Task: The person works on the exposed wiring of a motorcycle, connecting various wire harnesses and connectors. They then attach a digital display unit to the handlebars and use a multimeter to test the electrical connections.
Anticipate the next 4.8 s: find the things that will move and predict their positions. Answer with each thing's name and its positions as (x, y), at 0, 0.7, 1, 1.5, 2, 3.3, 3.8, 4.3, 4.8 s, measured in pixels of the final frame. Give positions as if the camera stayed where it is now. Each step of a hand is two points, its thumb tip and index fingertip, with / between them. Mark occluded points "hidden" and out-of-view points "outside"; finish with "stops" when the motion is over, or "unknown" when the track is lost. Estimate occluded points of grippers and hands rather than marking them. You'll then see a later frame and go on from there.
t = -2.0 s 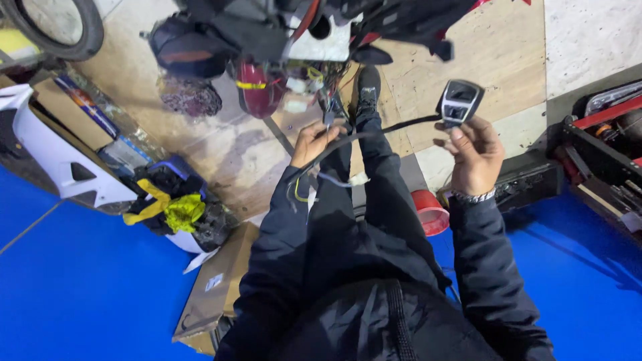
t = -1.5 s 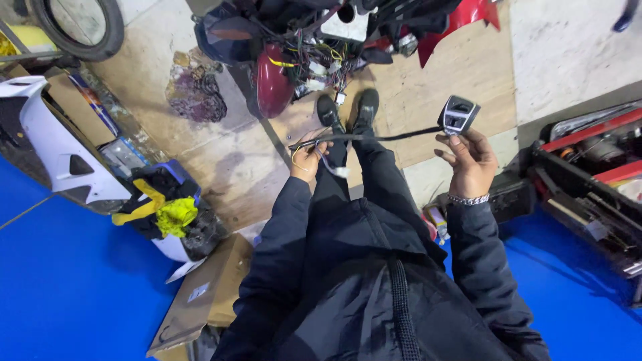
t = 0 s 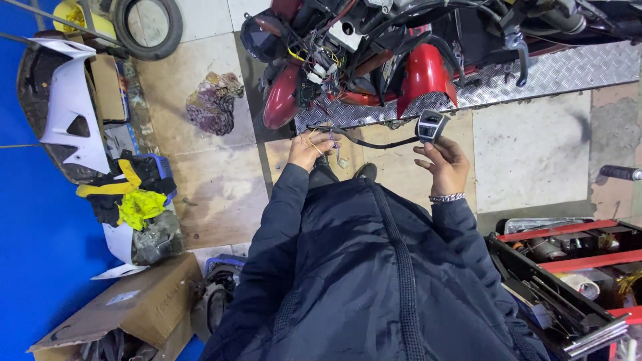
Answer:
black and silver switch unit with cable: (430, 126) (427, 131) (426, 133) (425, 132) (418, 129) (422, 140) (420, 140) stops
left hand: (336, 143)/(330, 135) (340, 144)/(334, 135) (342, 143)/(336, 135) (343, 145)/(337, 136) (343, 143)/(331, 135) (348, 151)/(344, 139) (351, 149)/(344, 137) stops

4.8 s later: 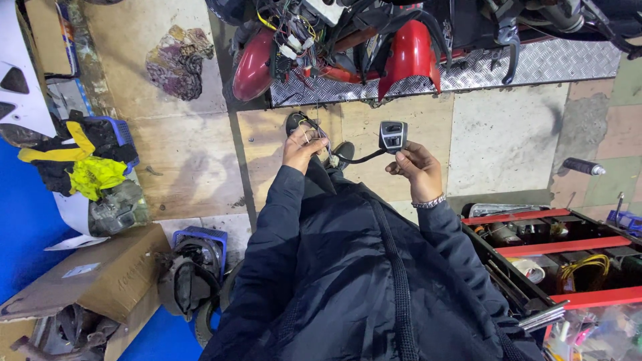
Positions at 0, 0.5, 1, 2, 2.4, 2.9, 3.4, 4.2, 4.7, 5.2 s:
black and silver switch unit with cable: (392, 135) (391, 135) (391, 134) (388, 133) (393, 128) (383, 116) (377, 88) (368, 85) (360, 89) (347, 87)
left hand: (328, 141)/(319, 121) (326, 141)/(318, 123) (324, 142)/(318, 123) (320, 136)/(312, 124) (318, 130)/(300, 123) (355, 123)/(345, 105) (383, 100)/(372, 75) (270, 35)/(264, 33) outside (211, 10)/(206, 17)
right hand: (398, 153)/(400, 144) (396, 153)/(399, 144) (395, 152)/(399, 142) (393, 149)/(396, 140) (395, 146)/(399, 137) (385, 136)/(390, 127) (376, 113)/(386, 103) (367, 108)/(377, 100) (353, 115)/(365, 97) (345, 110)/(350, 75)

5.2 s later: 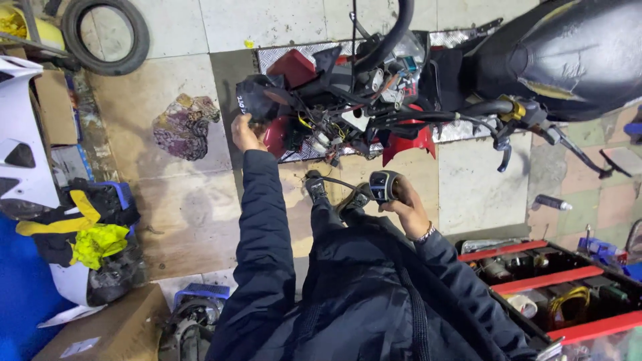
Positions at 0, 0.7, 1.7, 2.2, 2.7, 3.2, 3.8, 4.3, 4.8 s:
black and silver switch unit with cable: (382, 187) (372, 189) (366, 187) (336, 147) (330, 122) (335, 120) (381, 174) (387, 197) (380, 196)
digital display unit: (259, 98) (265, 111) (263, 62) (290, 100) (298, 105) stops
left hand: (249, 111)/(243, 116) (245, 107)/(249, 109) (257, 62)/(232, 35) (309, 119)/(273, 69) (304, 83)/(295, 79) (273, 99)/(261, 82) (281, 145)/(276, 141) (300, 178)/(295, 176) (345, 214)/(341, 210)
right hand: (383, 206)/(384, 176) (372, 208)/(372, 179) (367, 210)/(364, 182) (318, 145)/(328, 146) (309, 124)/(327, 115) (311, 119)/(327, 114) (364, 172)/(374, 171) (376, 193)/(385, 198) (377, 195)/(377, 199)

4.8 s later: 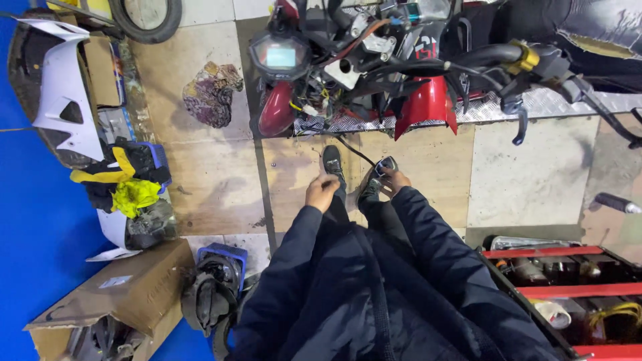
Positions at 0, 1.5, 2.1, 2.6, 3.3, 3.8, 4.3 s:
black multimeter: hidden hidden hidden (281, 128) (232, 107) (281, 111) hidden
red and black test probes: hidden hidden hidden (280, 138) (338, 253) (336, 206) (313, 187)
left hand: (340, 182)/(337, 177) (325, 216)/(323, 213) (296, 129)/(296, 128) (278, 127)/(278, 124) (232, 116)/(240, 122) (285, 109)/(282, 109) (294, 115)/(288, 113)
right hand: (381, 167)/(383, 172) (427, 85)/(426, 84) (316, 197)/(312, 194) (295, 130)/(289, 125) (358, 245)/(351, 245) (329, 203)/(330, 206) (309, 189)/(303, 191)

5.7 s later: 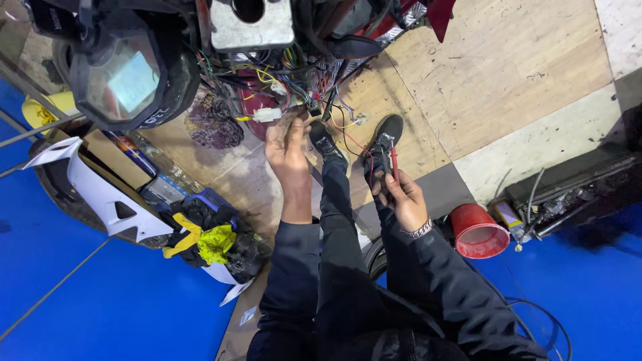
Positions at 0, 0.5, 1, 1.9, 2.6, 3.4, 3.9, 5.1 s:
red and black test probes: (390, 164) (389, 166) (358, 165) (321, 165) (319, 150) (318, 137) (314, 136) (307, 129)
white wire connector: (267, 114) (267, 114) (267, 114) (267, 114) (279, 110) (289, 108) (292, 109) (295, 110)
left hand: (298, 123)/(293, 118) (275, 130)/(268, 116) (272, 125)/(269, 120) (301, 102)/(309, 96) (303, 121)/(312, 116) (299, 113)/(304, 117) (300, 115)/(302, 107) (291, 116)/(294, 107)
right hand: (389, 175)/(377, 174) (387, 177)/(376, 177) (355, 176)/(346, 172) (313, 174)/(311, 170) (311, 162)/(312, 155) (312, 144)/(319, 134) (307, 141)/(314, 135) (298, 130)/(303, 119)

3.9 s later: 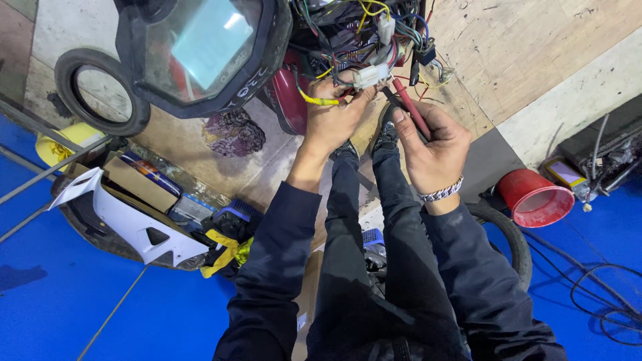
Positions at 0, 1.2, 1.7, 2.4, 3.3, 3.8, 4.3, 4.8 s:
red and black test probes: (404, 104) (397, 97) (396, 96) (396, 93) (398, 102) (391, 92) (385, 86) (408, 82)
white wire connector: (372, 76) (368, 80) (368, 80) (366, 83) (361, 86) (363, 80) (362, 79) (360, 84)
left hand: (374, 85)/(377, 74) (359, 90)/(360, 79) (368, 87)/(365, 75) (362, 89)/(358, 92) (361, 97)/(352, 87) (358, 85)/(356, 80) (353, 86)/(353, 87) (357, 89)/(353, 88)
right hand: (397, 112)/(402, 104) (386, 100)/(389, 86) (380, 101)/(384, 84) (384, 95)/(383, 88) (371, 98)/(381, 84) (375, 86)/(377, 88) (380, 86)/(386, 92) (374, 85)/(376, 92)

